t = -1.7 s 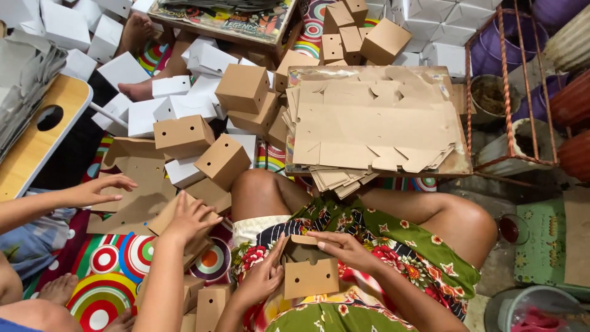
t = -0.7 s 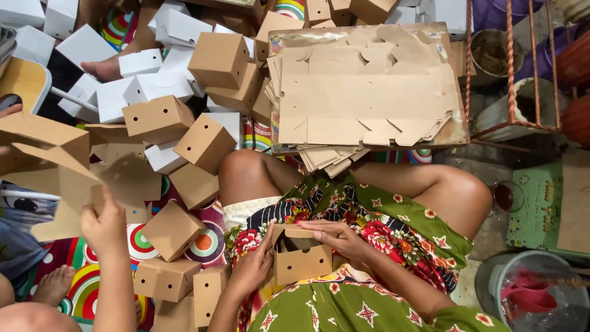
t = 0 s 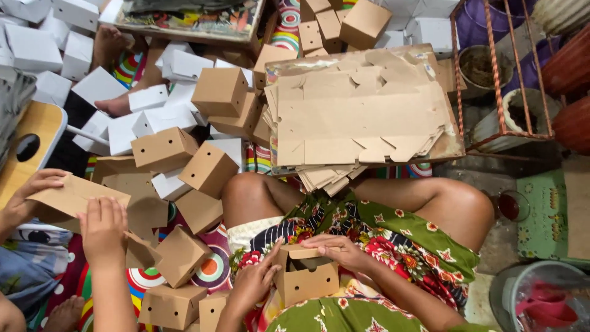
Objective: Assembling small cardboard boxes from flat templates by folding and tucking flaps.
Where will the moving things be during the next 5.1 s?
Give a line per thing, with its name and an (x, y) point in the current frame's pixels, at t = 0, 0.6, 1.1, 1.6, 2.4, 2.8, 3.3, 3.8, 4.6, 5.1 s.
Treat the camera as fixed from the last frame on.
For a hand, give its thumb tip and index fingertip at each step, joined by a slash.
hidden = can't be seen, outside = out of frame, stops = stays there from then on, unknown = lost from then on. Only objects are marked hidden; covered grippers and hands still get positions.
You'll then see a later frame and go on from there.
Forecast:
left hand: (277, 264)/(277, 238) (280, 271)/(287, 251) (282, 274)/(290, 254) (282, 278)/(288, 258) (288, 278)/(295, 258) (289, 283)/(297, 265) (284, 298)/(297, 287) (283, 296)/(296, 282) (284, 302)/(296, 286) (292, 316)/(305, 303)
right hand: (317, 251)/(306, 248) (325, 270)/(309, 265) (327, 275)/(314, 267) (306, 281)/(296, 274) (326, 263)/(317, 257) (334, 264)/(317, 257) (334, 284)/(322, 280) (330, 285)/(321, 281) (318, 267)/(302, 257) (328, 269)/(320, 244)

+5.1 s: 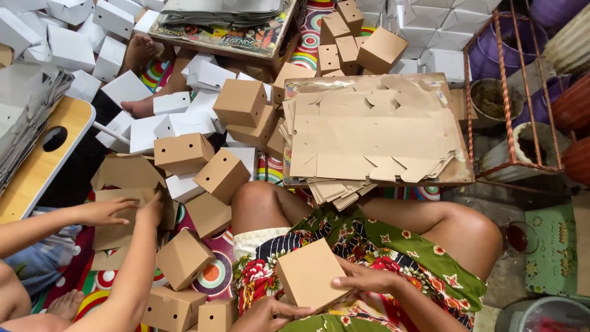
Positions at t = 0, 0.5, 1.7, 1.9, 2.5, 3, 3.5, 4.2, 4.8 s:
folded brown cardboard box: (313, 276) (337, 229) (217, 126) stops
left hand: (295, 324)/(309, 312) (292, 313)/(301, 305) (291, 306)/(295, 298) (294, 301)/(298, 289) (123, 204)/(143, 180) (106, 209)/(150, 186) (160, 214)/(186, 197) (153, 239)/(153, 236) unknown
right hand: (334, 280)/(327, 254) (357, 252)/(359, 209) (274, 228)/(263, 212) (292, 243)/(287, 229) (314, 235)/(307, 233) (323, 256)/(311, 239) (322, 260)/(313, 244) (330, 277)/(319, 280) (370, 241)/(356, 228)

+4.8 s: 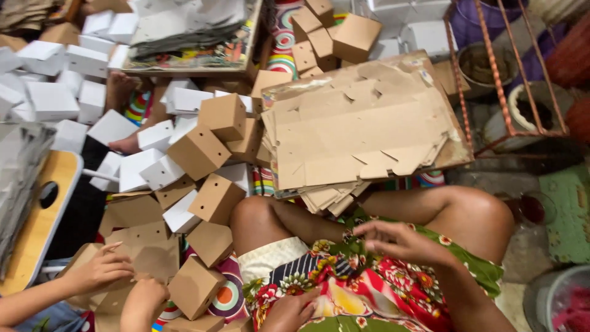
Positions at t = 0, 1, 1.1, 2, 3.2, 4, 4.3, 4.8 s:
brown cardboard box template: (355, 132) (355, 132) (361, 144) (352, 149) (345, 178) (333, 283) (337, 279) (326, 275)
right hand: (369, 248)/(354, 234) (343, 193)/(330, 183) (341, 182)/(334, 180) (317, 202)/(307, 192) (348, 203)/(335, 184) (326, 291)/(322, 271) (334, 294)/(319, 263) (336, 295)/(315, 266)

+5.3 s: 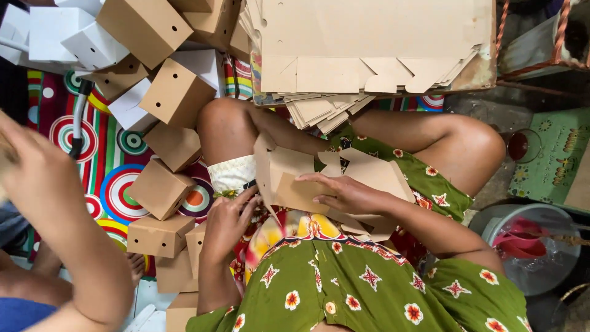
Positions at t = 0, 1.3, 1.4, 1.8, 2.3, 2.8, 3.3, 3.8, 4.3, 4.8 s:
brown cardboard box template: (330, 186) (335, 188) (335, 186) (337, 185) (335, 179) (336, 172) (333, 173) (336, 184) (321, 167) (317, 192)
left hand: (255, 202)/(255, 192) (294, 205)/(290, 175) (295, 205)/(291, 175) (295, 212)/(296, 184) (290, 208)/(292, 182) (292, 208)/(291, 182) (288, 205)/(292, 177) (284, 199)/(290, 179) (288, 200)/(290, 177) (288, 232)/(286, 197)
right hand: (319, 203)/(300, 180) (319, 201)/(319, 191) (318, 207)/(319, 198) (321, 217)/(322, 212) (343, 208)/(347, 206) (343, 190)/(345, 189) (324, 199)/(325, 195) (372, 231)/(367, 222) (328, 201)/(331, 192) (340, 212)/(348, 203)

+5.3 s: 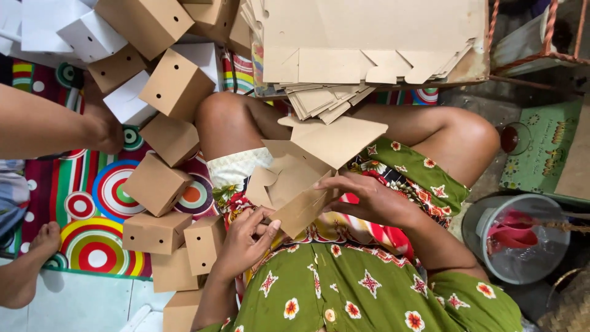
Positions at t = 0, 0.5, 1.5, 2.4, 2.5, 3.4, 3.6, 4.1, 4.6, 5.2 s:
brown cardboard box template: (304, 175) (302, 179) (306, 207) (295, 191) (303, 190) (317, 177) (318, 180) (309, 192) stops
left hand: (276, 225)/(276, 217) (280, 225)/(278, 215) (268, 253)/(271, 217) (258, 221)/(260, 187) (260, 220)/(263, 186) (275, 204)/(265, 181) (272, 205)/(264, 179) (277, 214)/(270, 179) (283, 217)/(283, 185) (285, 223)/(292, 207)
right hand: (333, 208)/(319, 186) (325, 179)/(324, 155) (358, 188)/(360, 196) (332, 192)/(334, 223) (319, 202)/(320, 223) (308, 237)/(302, 220) (332, 232)/(316, 225) (347, 228)/(325, 219) (347, 228)/(335, 226) (348, 228)/(349, 227)

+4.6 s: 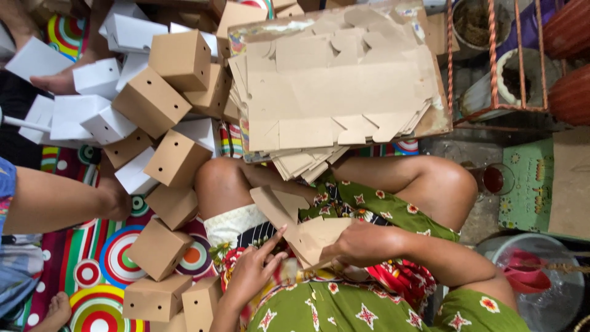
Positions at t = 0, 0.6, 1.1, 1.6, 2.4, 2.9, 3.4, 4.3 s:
brown cardboard box template: (309, 232) (306, 233) (294, 238) (298, 234) (286, 236) (286, 236) (285, 236) (292, 237)
left hand: (284, 255)/(283, 226) (286, 261)/(292, 246) (271, 275)/(277, 271) (267, 273)/(274, 267) (271, 270)/(277, 265) (275, 271)/(281, 268) (276, 273)/(282, 269) (296, 261)/(291, 268)
right hand: (341, 262)/(330, 260) (342, 261)/(343, 260) (331, 253)/(341, 255) (355, 250)/(335, 216) (327, 237)/(327, 224) (326, 247)/(330, 243) (319, 257)/(315, 252) (318, 265)/(311, 250)

